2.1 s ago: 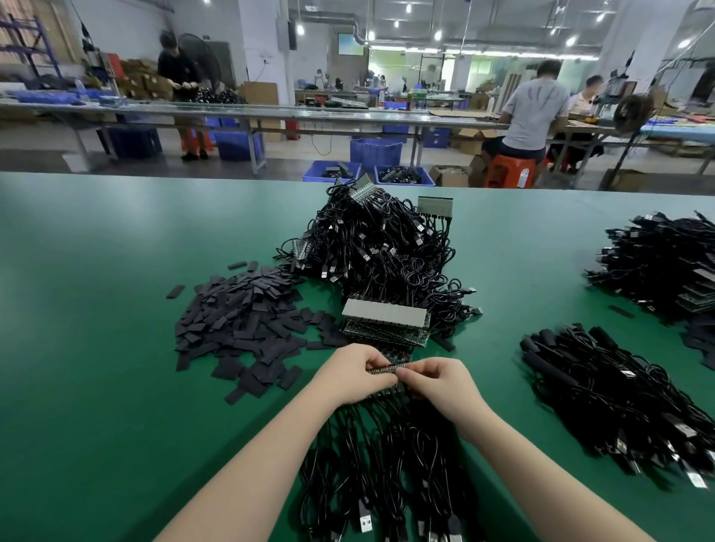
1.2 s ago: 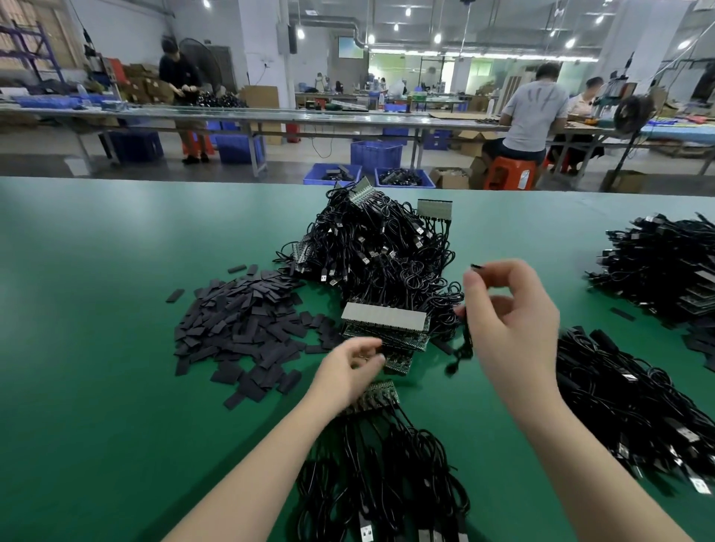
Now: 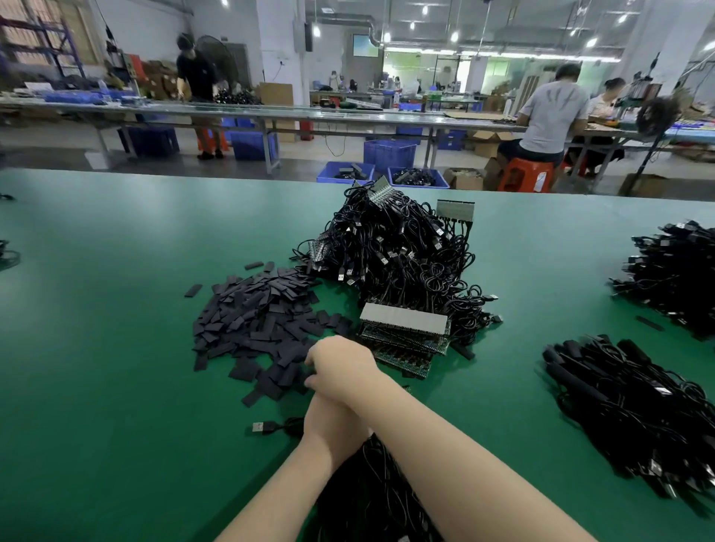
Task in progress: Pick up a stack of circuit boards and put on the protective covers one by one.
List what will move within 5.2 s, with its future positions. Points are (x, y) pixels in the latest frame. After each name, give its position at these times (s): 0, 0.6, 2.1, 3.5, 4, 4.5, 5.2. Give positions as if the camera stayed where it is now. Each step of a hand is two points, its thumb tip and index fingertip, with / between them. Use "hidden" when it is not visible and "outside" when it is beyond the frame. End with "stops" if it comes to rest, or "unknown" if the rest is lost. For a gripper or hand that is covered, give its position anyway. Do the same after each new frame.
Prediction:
black USB cable with small circuit board: (295, 427) (302, 413) (308, 410) stops
flat black protective sleeve: hidden (324, 344) (416, 375) (426, 373) (423, 373) (423, 378) (416, 380)
left hand: (358, 399)/(361, 378) (379, 385)/(376, 377) (411, 397)/(404, 375) (401, 386)/(401, 372) (403, 387)/(402, 371) (406, 387)/(404, 375) (400, 387)/(398, 370)
right hand: (308, 377)/(314, 364) (320, 340)/(326, 340) (410, 381)/(416, 371) (417, 376)/(417, 374) (411, 381)/(415, 364) (411, 381)/(414, 374) (403, 388)/(408, 375)

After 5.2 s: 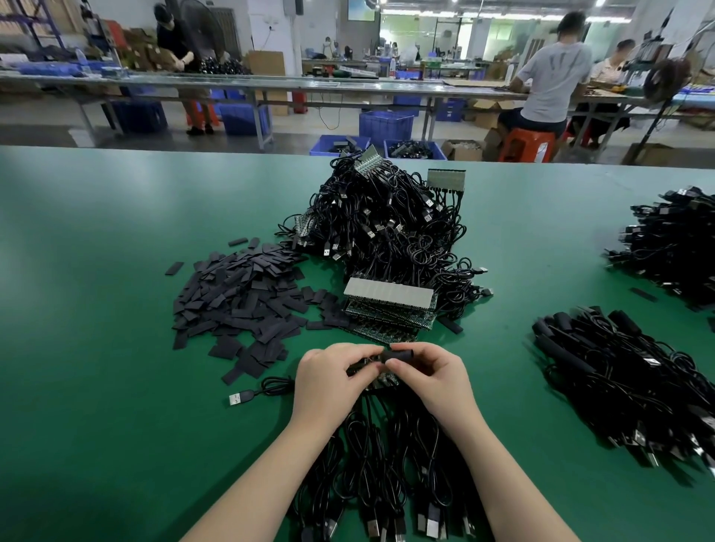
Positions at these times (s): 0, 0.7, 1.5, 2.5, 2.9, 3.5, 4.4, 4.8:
right hand: (385, 363)/(389, 350) (390, 359)/(390, 346) (384, 365)/(384, 354) (386, 356)/(384, 357) (385, 357)/(382, 362) (388, 348)/(394, 368) (386, 352)/(392, 369) (382, 355)/(395, 376)

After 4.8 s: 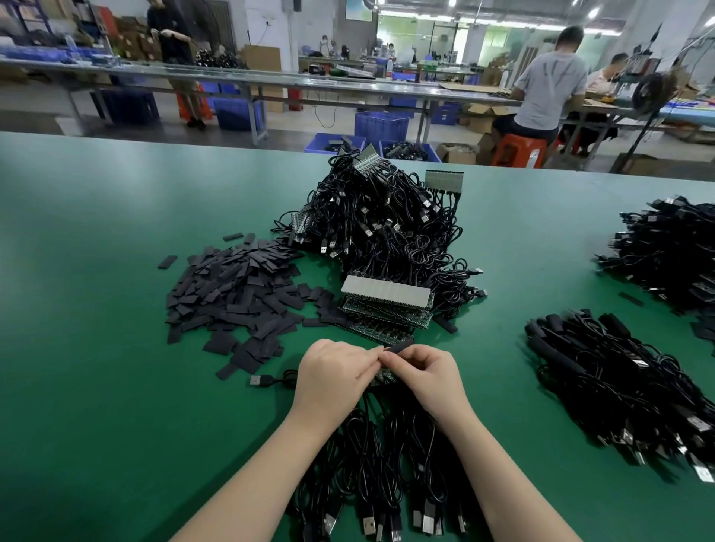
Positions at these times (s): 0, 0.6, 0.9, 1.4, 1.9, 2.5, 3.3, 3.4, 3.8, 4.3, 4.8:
black USB cable with small circuit board: (289, 379) (285, 379) (281, 378) (283, 380) (361, 364) (423, 341) (565, 340) hidden hidden hidden hidden
flat black protective sleeve: (399, 345) (387, 344) (381, 342) (384, 347) (410, 340) (487, 315) hidden hidden hidden hidden hidden
left hand: (377, 355)/(381, 353) (376, 357)/(373, 346) (372, 357)/(367, 341) (376, 356)/(373, 340) (384, 364)/(380, 335) (350, 333)/(351, 312) (376, 353)/(379, 343) (388, 363)/(381, 350) (389, 374)/(378, 352) (395, 367)/(385, 360) (401, 367)/(388, 360)
right hand: (379, 353)/(391, 373) (398, 344)/(397, 328) (391, 348)/(388, 330) (393, 347)/(393, 324) (399, 340)/(396, 360) (439, 317)/(424, 319) (565, 319)/(579, 319) (496, 326)/(498, 322) (387, 363)/(391, 359) (392, 364)/(398, 367) (411, 352)/(414, 358)

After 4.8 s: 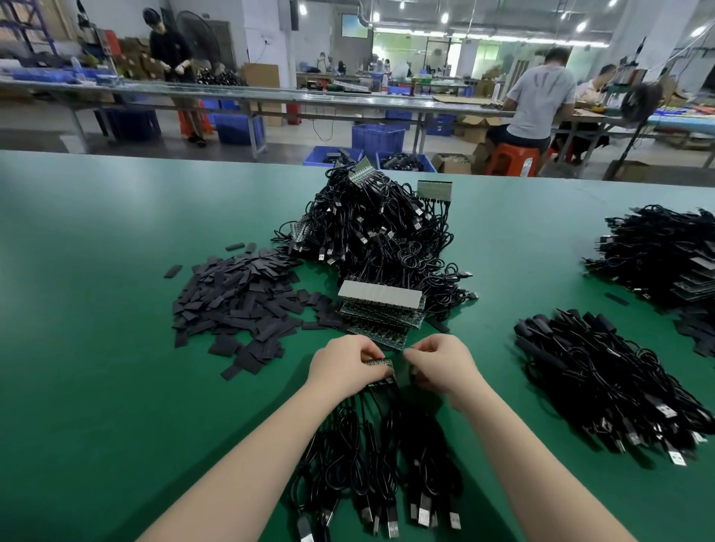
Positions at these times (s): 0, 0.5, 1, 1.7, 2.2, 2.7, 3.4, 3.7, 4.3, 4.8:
black USB cable with small circuit board: (425, 416) (383, 305) (370, 343) (348, 353) (265, 390) (263, 392) (261, 391) (262, 387) (280, 373) (295, 367)
flat black protective sleeve: hidden hidden hidden hidden hidden hidden hidden (399, 342) (414, 341) (409, 344)
left hand: (395, 366)/(383, 359) (307, 284)/(320, 278) (363, 330)/(365, 317) (344, 339)/(333, 351) (354, 373)/(345, 376) (349, 372)/(344, 381) (361, 369)/(361, 362) (362, 367)/(363, 362) (373, 349)/(374, 346) (378, 349)/(385, 346)
right hand: (405, 351)/(407, 356) (390, 246)/(395, 243) (378, 335)/(385, 338) (383, 345)/(387, 340) (342, 325)/(322, 314) (326, 329)/(321, 332) (330, 349)/(327, 347) (392, 338)/(396, 344) (411, 340)/(417, 341) (398, 350)/(402, 332)

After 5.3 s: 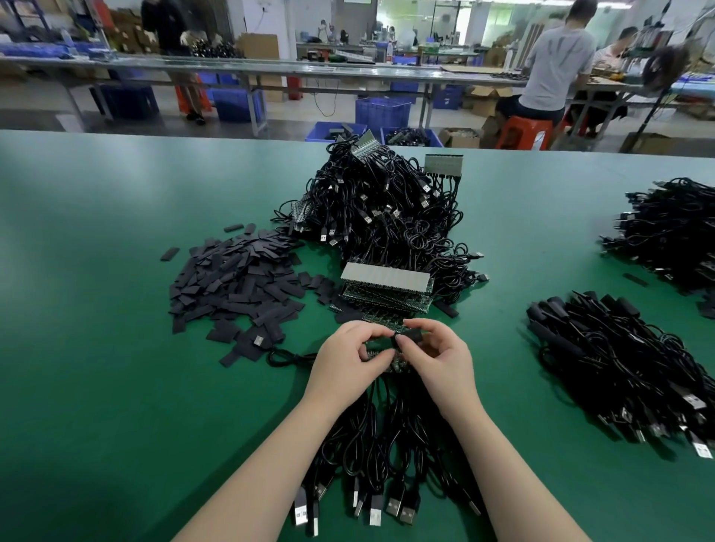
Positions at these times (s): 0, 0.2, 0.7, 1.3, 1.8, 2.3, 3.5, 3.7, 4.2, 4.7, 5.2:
black USB cable with small circuit board: (293, 358) (293, 357) (292, 358) (293, 358) (295, 357) (295, 358) (295, 357) (295, 358) (295, 355) (300, 348) (304, 342)
left hand: (391, 354)/(397, 335) (392, 347)/(398, 333) (396, 345)/(399, 333) (385, 340)/(389, 321) (395, 353)/(397, 329) (397, 349)/(400, 332) (396, 344)/(401, 335) (397, 346)/(401, 337) (401, 349)/(395, 326) (392, 343)/(389, 324) (393, 347)/(393, 333)
right hand: (398, 338)/(402, 323) (397, 338)/(402, 319) (396, 343)/(399, 333) (406, 333)/(404, 324) (396, 336)/(400, 324) (393, 345)/(396, 338) (399, 341)/(405, 336) (398, 342)/(403, 337) (395, 344)/(395, 339) (406, 335)/(406, 330) (399, 340)/(401, 336)

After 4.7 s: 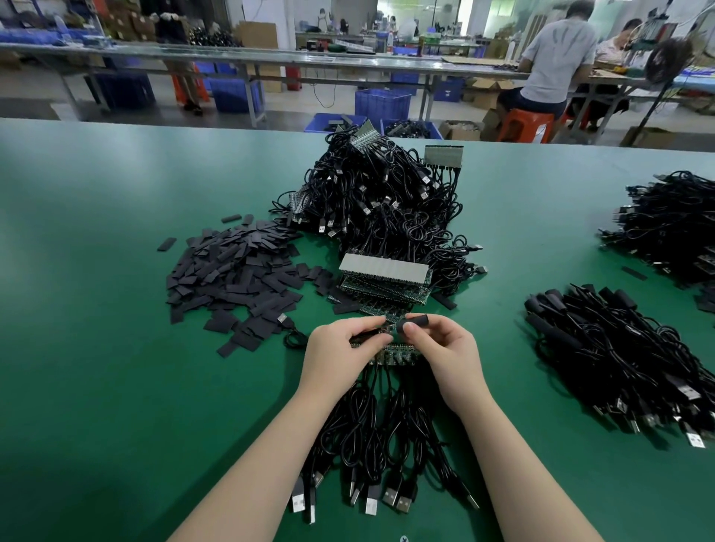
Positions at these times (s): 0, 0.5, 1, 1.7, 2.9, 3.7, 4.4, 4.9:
black USB cable with small circuit board: (297, 340) (301, 334) (306, 330) (310, 324) (312, 323) (310, 324) (377, 329) (592, 262)
flat black protective sleeve: (416, 322) (408, 325) (404, 327) (404, 328) (396, 320) (394, 321) (432, 305) (581, 226)
left hand: (389, 335)/(387, 316) (390, 339)/(390, 325) (390, 344)/(390, 325) (385, 337)/(390, 322) (379, 332)/(381, 314) (381, 337)/(383, 317) (383, 331)/(386, 323) (370, 316)/(375, 297)
right hand: (403, 327)/(404, 321) (397, 332)/(398, 328) (391, 334)/(394, 333) (388, 333)/(394, 345) (386, 331)/(392, 309) (386, 331)/(393, 299) (392, 327)/(385, 327) (590, 260)/(588, 272)

